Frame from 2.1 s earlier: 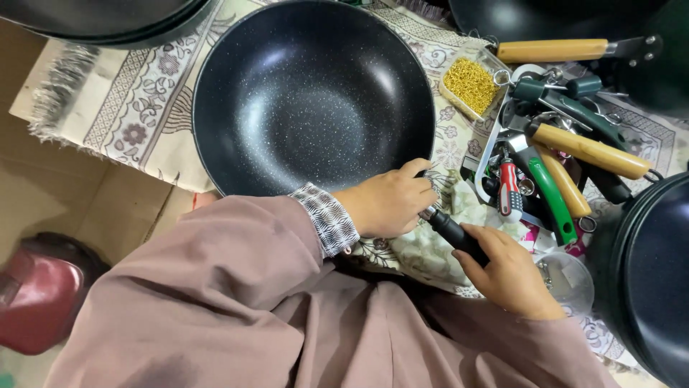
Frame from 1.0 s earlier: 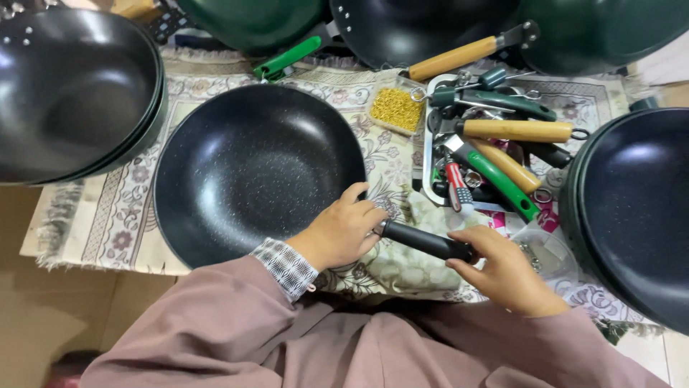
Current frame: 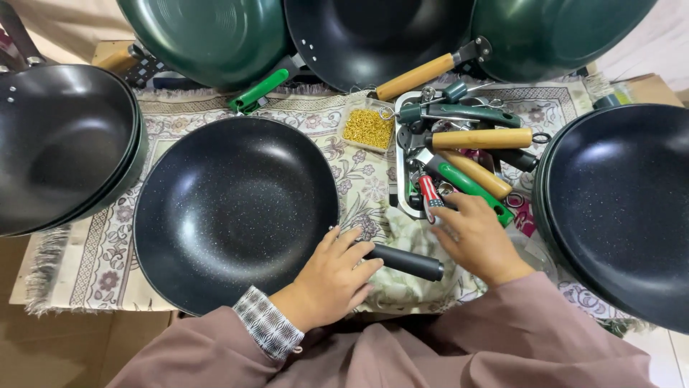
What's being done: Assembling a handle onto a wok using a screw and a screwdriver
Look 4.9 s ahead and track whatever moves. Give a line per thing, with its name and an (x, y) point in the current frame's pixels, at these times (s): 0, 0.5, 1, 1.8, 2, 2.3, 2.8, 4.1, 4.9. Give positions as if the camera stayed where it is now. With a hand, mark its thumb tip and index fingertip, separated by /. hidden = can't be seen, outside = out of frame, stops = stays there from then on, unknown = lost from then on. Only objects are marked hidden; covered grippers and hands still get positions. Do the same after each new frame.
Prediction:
black cylindrical handle grip: (404, 261) (402, 262) (401, 262) (400, 263) (400, 264) (400, 264) (399, 265) (388, 269) (390, 262)
flag-patterned screwdriver: (432, 195) (435, 192) (443, 193) (416, 189) (416, 190) (417, 188) (411, 194) stops
left hand: (371, 286)/(379, 263) (363, 278)/(367, 259) (363, 279)/(367, 258) (359, 280)/(367, 259) (360, 280)/(367, 259) (355, 280)/(364, 257) (356, 283)/(361, 258) (364, 284)/(371, 248) (384, 293)/(398, 269)
right hand: (432, 230)/(431, 209) (439, 226)/(433, 208) (448, 226)/(445, 202) (418, 228)/(411, 207) (416, 229)/(409, 208) (417, 229)/(411, 208) (433, 175)/(432, 158) (455, 155)/(430, 138) (454, 290)/(481, 293)

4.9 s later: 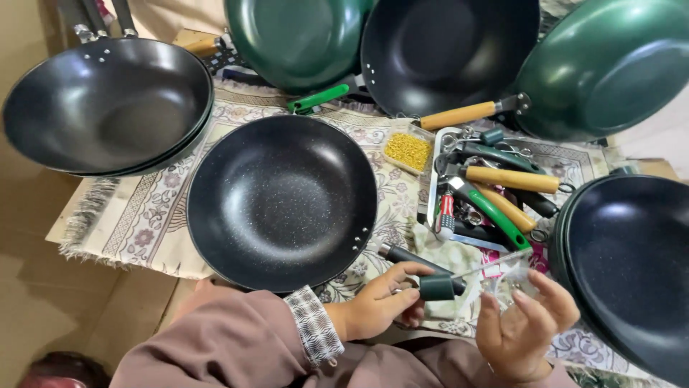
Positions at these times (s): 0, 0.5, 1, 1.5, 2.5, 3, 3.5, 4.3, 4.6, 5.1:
black cylindrical handle grip: (422, 265) (422, 265) (422, 265) (422, 265) (431, 265) (424, 269) (421, 269) (422, 262) (437, 257) (437, 257)
dark green handle end cap: (436, 288) (439, 302) (466, 310) (470, 297) (523, 335) (487, 303) (468, 291) (483, 297) (518, 326) (529, 338)
long metal eye screw: (487, 266) (485, 281) (494, 289) (493, 264) (485, 311) (467, 294) (465, 292) (463, 288) (482, 305) (492, 313)
left hand: (416, 292)/(431, 274) (421, 318)/(430, 291) (431, 340)/(443, 296) (417, 342)/(438, 295) (409, 283)/(426, 276) (384, 263)/(400, 238) (377, 264)/(388, 241) (380, 262)/(390, 234) (430, 309)/(431, 307) (403, 310)/(398, 308)
right hand: (490, 294)/(518, 297) (436, 312)/(436, 281) (472, 318)/(468, 289) (475, 304)/(468, 276) (516, 350)/(511, 314) (483, 321)/(487, 282) (464, 310)/(469, 281) (479, 313)/(481, 285) (510, 341)/(514, 312) (521, 352)/(523, 324)

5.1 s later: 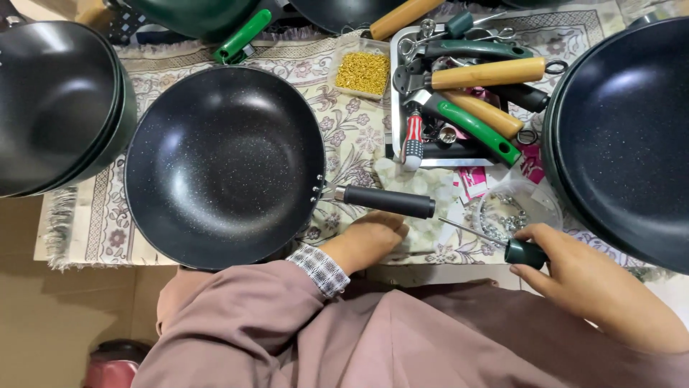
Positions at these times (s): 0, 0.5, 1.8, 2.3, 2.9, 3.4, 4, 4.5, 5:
dark green handle end cap: (525, 254) (440, 240) (397, 232) (393, 228) (361, 181) (370, 183) (371, 186) (365, 183) (363, 183)
long metal eye screw: (482, 236) (414, 234) (443, 241) (482, 244) (422, 231) (426, 228) (422, 226) stops
left hand: (398, 247)/(394, 246) (405, 249)/(402, 250) (389, 253)/(400, 251) (387, 253)/(399, 253) (365, 208)/(372, 196) (372, 211)/(377, 198) (375, 213)/(381, 202) (373, 212)/(377, 199) (370, 212)/(376, 200)
right hand: (516, 272)/(518, 241) (440, 255)/(436, 227) (461, 253)/(455, 239) (531, 265)/(516, 253) (466, 255)/(453, 239) (468, 252)/(457, 237) (462, 250)/(451, 233) (457, 249)/(447, 231) (454, 247)/(443, 231)

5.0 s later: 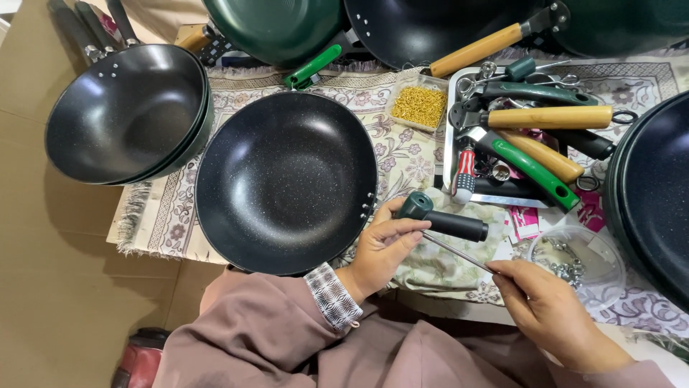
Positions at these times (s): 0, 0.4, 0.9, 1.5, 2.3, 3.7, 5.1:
dark green handle end cap: (415, 207) (414, 207) (413, 206) (412, 204) (416, 206) (424, 211) (427, 216)
left hand: (419, 236)/(426, 225) (417, 236)/(425, 226) (416, 235)/(425, 226) (414, 228)/(422, 217) (414, 231)/(424, 220) (414, 232)/(426, 230) (418, 232)/(432, 237)

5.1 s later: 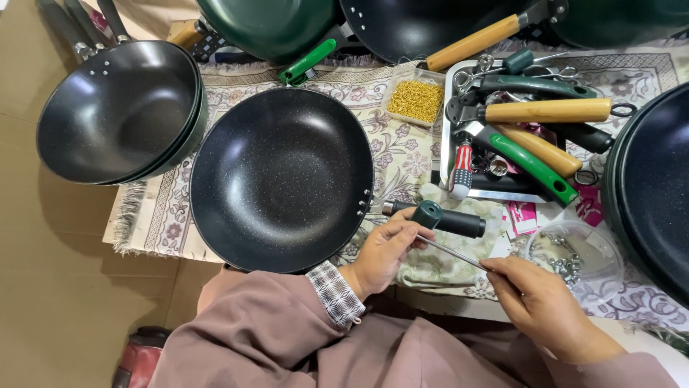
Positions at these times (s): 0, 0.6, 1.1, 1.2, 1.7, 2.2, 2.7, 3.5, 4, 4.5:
dark green handle end cap: (426, 214) (417, 202) (427, 222) (428, 231) (413, 237) (405, 231) stops
long metal eye screw: (456, 254) (475, 245) (494, 251) (502, 249) (490, 265) (484, 266) (489, 267) (477, 266) (459, 272) (459, 273)
left hand: (417, 231)/(431, 236) (413, 229)/(422, 221) (421, 248)/(430, 249) (415, 257)/(428, 259) (411, 253)/(418, 251) (416, 269)/(419, 270) (428, 259)/(437, 244) (430, 255)/(437, 239) (443, 273)/(448, 251) (440, 261)/(448, 261)
right hand: (494, 280)/(484, 263) (518, 277)/(508, 259) (537, 284)/(526, 265) (549, 283)/(538, 264) (538, 298)/(527, 278) (534, 298)/(522, 279) (539, 300)/(528, 277) (527, 293)/(517, 273) (502, 296)/(494, 275) (492, 296)/(481, 268)

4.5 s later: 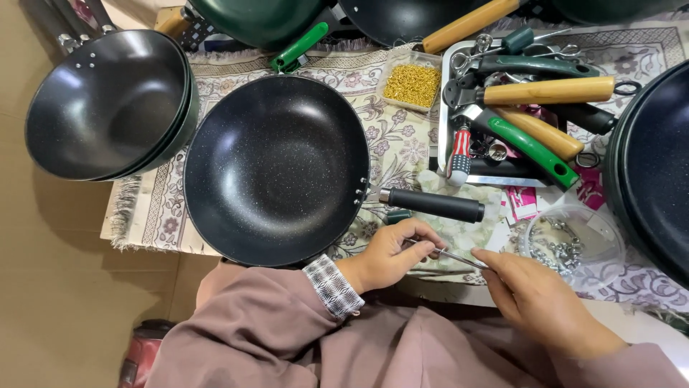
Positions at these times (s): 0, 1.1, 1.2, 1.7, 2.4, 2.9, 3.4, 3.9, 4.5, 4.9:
dark green handle end cap: (397, 217) (397, 217) (399, 219) (409, 228) (423, 242) (416, 229) (415, 226) (421, 235) stops
long metal eye screw: (452, 255) (448, 254) (452, 252) (463, 247) (487, 239) (481, 245) stops
left hand: (432, 244)/(441, 243) (427, 241)/(434, 229) (422, 235)/(429, 221) (388, 234)/(398, 225) (420, 254)/(433, 226) (416, 239)/(423, 214) (415, 237)/(421, 211) (419, 246)/(429, 220) stops
right hand: (487, 277)/(475, 250) (482, 279)/(475, 262) (486, 275)/(482, 259) (510, 274)/(504, 258) (540, 270)/(532, 252) (532, 272)/(527, 257) stops

